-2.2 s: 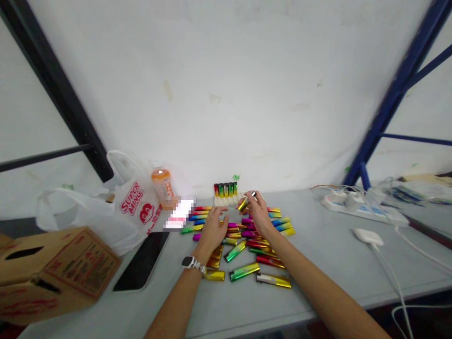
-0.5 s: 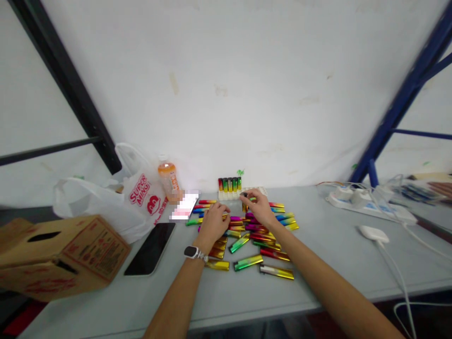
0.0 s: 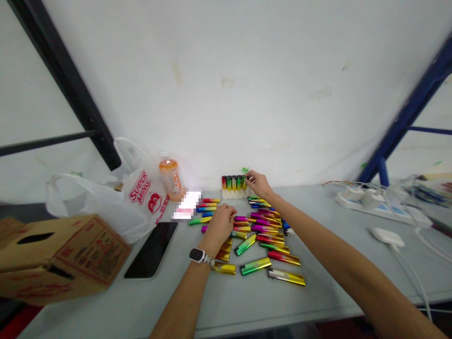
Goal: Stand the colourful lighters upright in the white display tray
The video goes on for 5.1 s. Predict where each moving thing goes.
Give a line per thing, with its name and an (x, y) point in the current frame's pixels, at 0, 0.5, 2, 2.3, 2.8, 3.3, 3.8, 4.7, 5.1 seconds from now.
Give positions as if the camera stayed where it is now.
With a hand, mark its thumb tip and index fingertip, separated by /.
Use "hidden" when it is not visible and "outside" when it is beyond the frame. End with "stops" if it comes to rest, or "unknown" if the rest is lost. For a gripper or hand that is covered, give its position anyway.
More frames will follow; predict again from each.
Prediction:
magenta and gold lighter: (232, 215) (229, 215) (251, 204) (251, 206) (259, 205) (263, 204) (263, 205) (251, 186) (245, 184)
left hand: (232, 215)/(238, 215) (222, 220)/(231, 216) (247, 210)/(247, 198) (248, 211)/(246, 208) (248, 212)/(246, 217) (247, 211)/(245, 218) (248, 212)/(246, 218) (247, 224)/(251, 220) (245, 224)/(247, 219)
right hand: (247, 181)/(244, 177) (245, 181)/(242, 178) (250, 197)/(247, 210) (248, 202)/(250, 199) (260, 192)/(253, 204) (254, 197)/(257, 211) (256, 197)/(257, 212) (250, 184)/(249, 180) (245, 181)/(244, 180)

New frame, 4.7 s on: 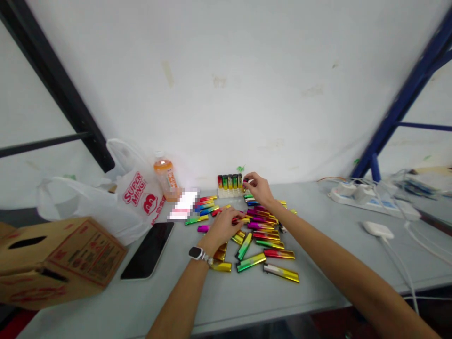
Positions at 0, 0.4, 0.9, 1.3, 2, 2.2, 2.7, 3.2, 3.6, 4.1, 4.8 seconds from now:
red and gold lighter: (241, 220) (238, 219) (230, 205) (230, 191) (253, 200) (254, 200) (254, 202) (247, 199) (237, 185) stops
left hand: (243, 222)/(247, 218) (241, 222)/(242, 218) (235, 206)/(235, 199) (232, 197)/(227, 190) (234, 203)/(233, 212) (234, 204)/(233, 213) (234, 207)/(232, 213) (223, 214)/(226, 209) (224, 214)/(227, 210) (224, 217)/(228, 211) (229, 202)/(227, 192)
right hand: (245, 183)/(244, 179) (241, 180)/(239, 179) (243, 182)/(240, 178) (235, 196)/(235, 202) (248, 193)/(248, 203) (248, 196)/(251, 207) (248, 201)/(250, 209) (240, 199)/(241, 198) (238, 185)/(235, 180) (235, 180)/(231, 182) (235, 185)/(233, 183)

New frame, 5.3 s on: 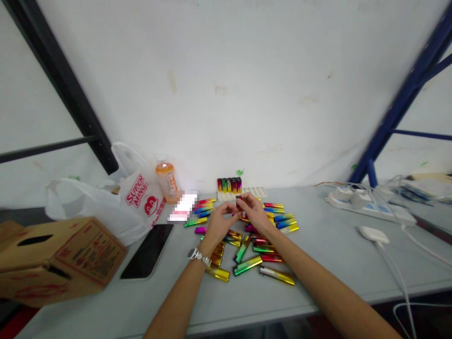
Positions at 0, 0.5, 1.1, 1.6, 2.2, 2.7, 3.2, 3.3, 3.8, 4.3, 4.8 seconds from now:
red and gold lighter: (240, 205) (252, 205) (253, 205) (244, 201) (237, 196) (230, 185) (227, 187) (227, 188) (228, 201) (228, 196) (229, 191)
left hand: (240, 213)/(237, 213) (233, 207)/(232, 212) (236, 211)/(236, 213) (233, 222)/(241, 215) (232, 222)/(234, 221) stops
right hand: (237, 200)/(240, 202) (247, 199)/(250, 210) (246, 200)/(248, 213) unknown

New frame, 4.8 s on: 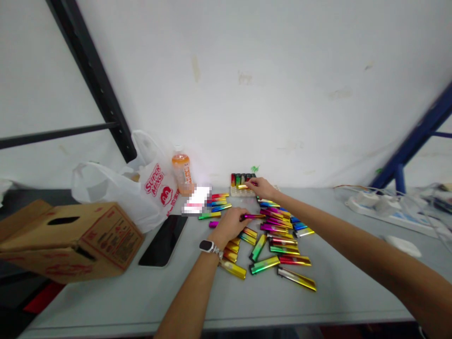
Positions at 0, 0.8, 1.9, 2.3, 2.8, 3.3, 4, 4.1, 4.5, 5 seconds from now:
magenta and gold lighter: (253, 216) (252, 215) (247, 208) (245, 205) (241, 202) (242, 201) (247, 202) (248, 202) (251, 203) (261, 196)
left hand: (252, 219)/(252, 220) (250, 219)/(250, 219) (251, 206)/(247, 211) (248, 200)/(245, 206) (245, 197)/(244, 202) (237, 189)/(247, 208) unknown
right hand: (246, 183)/(248, 189) (245, 181)/(244, 180) (248, 181)/(248, 179) (247, 182)/(245, 180) (247, 182)/(243, 180) (245, 180)/(241, 176) (252, 202)/(251, 210) (252, 202)/(251, 210) (250, 203)/(252, 203) (259, 193)/(258, 193)

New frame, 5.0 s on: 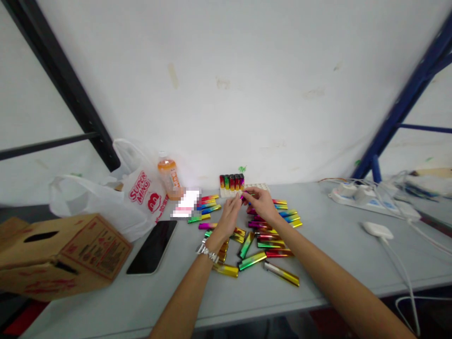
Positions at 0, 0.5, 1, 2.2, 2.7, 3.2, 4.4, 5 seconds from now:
magenta and gold lighter: (244, 196) (243, 182) stops
red and gold lighter: hidden (234, 226) (238, 227) (230, 205) (230, 205) (236, 204) (239, 184) (238, 184)
magenta and gold lighter: hidden (256, 212) (256, 212) hidden hidden hidden (246, 210) (231, 198)
left hand: (238, 201)/(242, 197) (244, 229)/(241, 228) (239, 230)/(238, 226) (237, 198)/(233, 214) (238, 199)/(236, 213) unknown
right hand: (243, 193)/(243, 193) (244, 182)/(242, 182) (243, 182)/(241, 181) (244, 200)/(242, 207) (243, 199)/(242, 207) (237, 202)/(237, 200) (239, 186)/(236, 180) (245, 197)/(242, 198)

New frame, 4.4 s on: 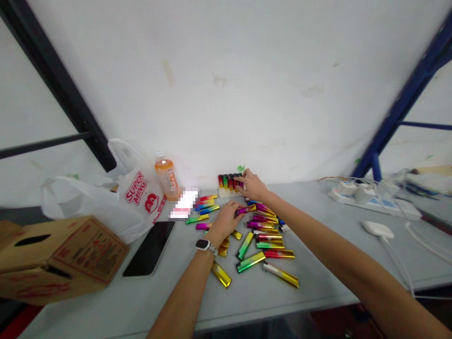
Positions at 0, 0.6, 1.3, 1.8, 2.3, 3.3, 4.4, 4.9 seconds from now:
magenta and gold lighter: (244, 210) (229, 199) (227, 204) (237, 202) (247, 192) (242, 185) (245, 183) (245, 183)
blue and gold lighter: hidden hidden hidden hidden hidden (235, 218) (253, 201) (262, 202)
silver and gold lighter: (220, 274) (223, 279) (223, 284) (222, 285) (221, 283) stops
left hand: (244, 213)/(246, 210) (237, 198)/(233, 199) (233, 197)/(231, 211) (236, 198)/(237, 213) (233, 208)/(237, 207) (229, 212)/(233, 211) (254, 196)/(253, 195) (253, 207)/(254, 203)
right hand: (237, 186)/(234, 180) (244, 197)/(241, 198) (243, 199)/(239, 201) (239, 201)/(237, 201) (248, 188)/(248, 186) (243, 189)/(239, 180) (254, 193)/(250, 203) (264, 188)/(261, 206)

